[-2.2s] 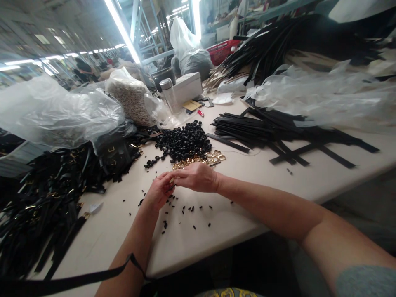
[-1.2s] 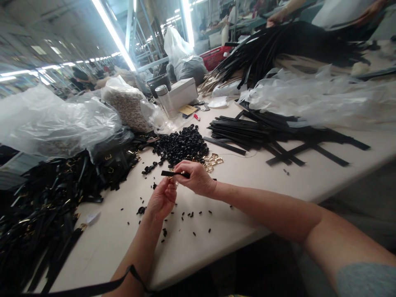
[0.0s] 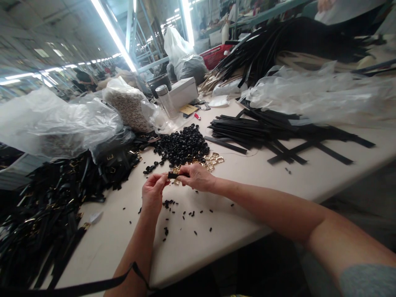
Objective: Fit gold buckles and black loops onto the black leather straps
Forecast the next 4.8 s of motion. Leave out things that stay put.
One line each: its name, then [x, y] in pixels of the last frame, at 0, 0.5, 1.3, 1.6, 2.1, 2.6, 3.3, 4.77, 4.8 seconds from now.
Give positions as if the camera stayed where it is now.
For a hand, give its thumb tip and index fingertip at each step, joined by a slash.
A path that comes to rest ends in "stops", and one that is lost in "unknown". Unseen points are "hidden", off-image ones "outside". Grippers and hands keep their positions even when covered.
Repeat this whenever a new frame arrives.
black leather strap: [176, 175] [173, 177] [170, 177] [169, 177] [176, 177] [177, 182] [174, 168] [166, 158] [166, 158]
gold buckle: [168, 179] [170, 177] [176, 179] [174, 179] [174, 178] [178, 181] [173, 177] [182, 172] [183, 171]
left hand: [166, 176]/[164, 178] [170, 178]/[167, 180] [175, 179]/[172, 176] [171, 177]/[169, 177] [172, 178]/[171, 178] [177, 182]/[178, 178] [174, 178]/[173, 178] [151, 179]/[149, 182] [152, 181]/[151, 183]
right hand: [178, 178]/[181, 182] [180, 183]/[180, 186] [178, 180]/[180, 186] [178, 182]/[179, 186] [177, 179]/[181, 182] [179, 184]/[181, 187] [178, 173]/[183, 173] [178, 168]/[182, 171] [178, 169]/[182, 172]

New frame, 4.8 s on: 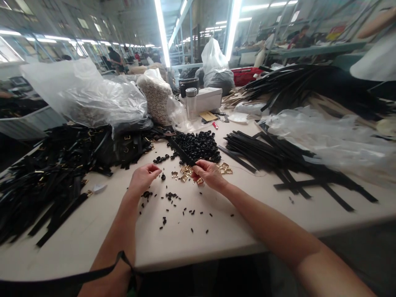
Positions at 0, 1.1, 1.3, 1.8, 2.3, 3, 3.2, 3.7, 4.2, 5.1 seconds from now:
black leather strap: [184, 154] [179, 163] [177, 159] [178, 163] [177, 165] [177, 167] [179, 166] [176, 165] [178, 161] [171, 171]
gold buckle: [195, 171] hidden hidden hidden hidden hidden hidden hidden [188, 176] [189, 178]
small black loop: [163, 177] [184, 174] [181, 170] [185, 174] [189, 173] [189, 175] [188, 175] [189, 174] [189, 170] [188, 176]
left hand: [163, 171]/[160, 173] [182, 171]/[180, 169] [181, 171]/[179, 168] [183, 173]/[181, 171] [186, 175]/[184, 172] [189, 178]/[187, 175] [185, 174]/[183, 172] [186, 178]/[186, 174] [187, 177]/[185, 176] [185, 177]/[186, 172]
right hand: [192, 167]/[194, 171] [186, 179]/[186, 182] [187, 175]/[187, 179] [188, 179]/[186, 182] [191, 179]/[189, 182] [191, 180]/[191, 184] [190, 180]/[188, 184] [191, 179]/[189, 182] [190, 174]/[190, 178] [189, 181]/[189, 183]

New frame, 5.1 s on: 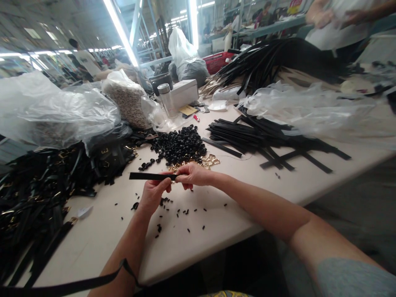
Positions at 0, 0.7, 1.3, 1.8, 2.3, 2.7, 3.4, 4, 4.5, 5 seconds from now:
black leather strap: [222, 148] [222, 148] [222, 148] [222, 148] [222, 148] [211, 144] [178, 176] [176, 175] [176, 176] [175, 180]
left hand: [170, 179]/[171, 173] [172, 174]/[175, 181] [169, 172]/[173, 174] [73, 178]/[85, 180] unknown
right hand: [175, 182]/[176, 184] [175, 179]/[171, 178] [172, 179]/[177, 182] [186, 159]/[187, 157] [217, 134]/[217, 136] [215, 146]/[214, 145] [179, 171]/[177, 173] [176, 178]/[174, 175] [174, 179]/[173, 175] [178, 175]/[181, 181]

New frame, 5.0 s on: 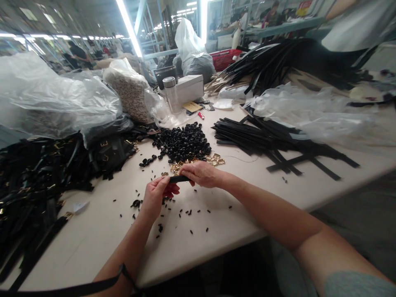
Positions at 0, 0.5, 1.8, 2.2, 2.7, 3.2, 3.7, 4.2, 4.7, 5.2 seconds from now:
black leather strap: [179, 179] [177, 177] [181, 177] [179, 176] [179, 176] [183, 177] [181, 177] [181, 173] [182, 176] [186, 174]
left hand: [170, 177]/[175, 183] [167, 176]/[175, 181] [176, 181]/[174, 177] [170, 175]/[172, 181] [169, 174]/[169, 180] [176, 181]/[178, 175] [165, 175]/[164, 173] [168, 174]/[167, 174] [170, 175]/[167, 177] [159, 171]/[159, 170]
right hand: [182, 174]/[185, 180] [182, 172]/[182, 172] [184, 182]/[186, 178] [182, 179]/[181, 174] [178, 180]/[178, 175] [179, 178]/[181, 179] [179, 179]/[182, 179] [179, 176]/[181, 174] [176, 180]/[177, 176] [182, 173]/[187, 177]

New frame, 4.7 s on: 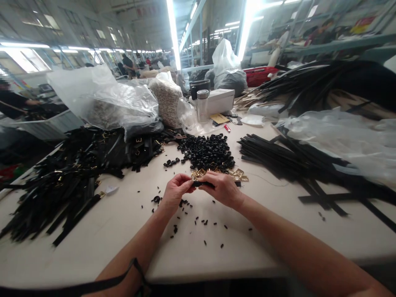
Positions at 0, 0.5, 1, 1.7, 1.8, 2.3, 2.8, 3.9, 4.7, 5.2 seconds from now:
black leather strap: [205, 184] [209, 183] [213, 177] [209, 179] [209, 178] [206, 182] [208, 185] [211, 179] [218, 177] [218, 175]
small black loop: hidden hidden [177, 160] [193, 179] [195, 177] [194, 179] [201, 185] hidden hidden hidden
left hand: [193, 181]/[189, 181] [184, 175]/[183, 173] [175, 162]/[174, 162] [191, 177]/[188, 178] [194, 178]/[190, 179] [195, 177]/[190, 177] [202, 185]/[198, 182] [158, 204]/[160, 198] [185, 182]/[185, 179] [193, 178]/[189, 178]
right hand: [198, 186]/[199, 183] [205, 181]/[208, 186] [209, 177]/[213, 181] [206, 177]/[210, 181] [205, 178]/[210, 181] [203, 182]/[205, 184] [200, 185]/[197, 173] [209, 180]/[209, 182] [213, 175]/[210, 175] [212, 174]/[210, 175]

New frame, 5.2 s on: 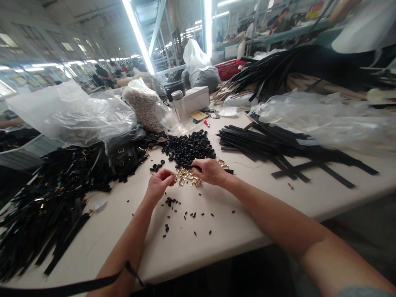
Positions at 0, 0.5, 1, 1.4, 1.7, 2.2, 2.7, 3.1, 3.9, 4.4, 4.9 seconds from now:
black leather strap: [200, 168] [187, 177] [199, 185] [201, 181] [191, 178] [187, 177] [180, 177] [183, 179] [180, 177] [182, 177] [185, 173]
gold buckle: [173, 176] [174, 173] [178, 175] [185, 171] [185, 176] [176, 175] [183, 178] [186, 178] [184, 177] [183, 177] [186, 175]
left hand: [176, 176]/[174, 177] [175, 174]/[172, 172] [180, 176]/[175, 172] [179, 175]/[177, 168] [184, 178]/[183, 174] [177, 176]/[174, 173] [183, 178]/[178, 177] [185, 182]/[183, 179] [183, 178]/[180, 176] [181, 178]/[180, 177] [174, 173]/[178, 175]
right hand: [194, 168]/[194, 170] [186, 178]/[187, 181] [185, 176]/[184, 181] [185, 174]/[185, 178] [188, 179]/[187, 181] [187, 180]/[186, 184] [184, 183]/[189, 187] [185, 184]/[196, 187] [188, 180]/[189, 184] [187, 181]/[188, 184] [186, 176]/[192, 179]

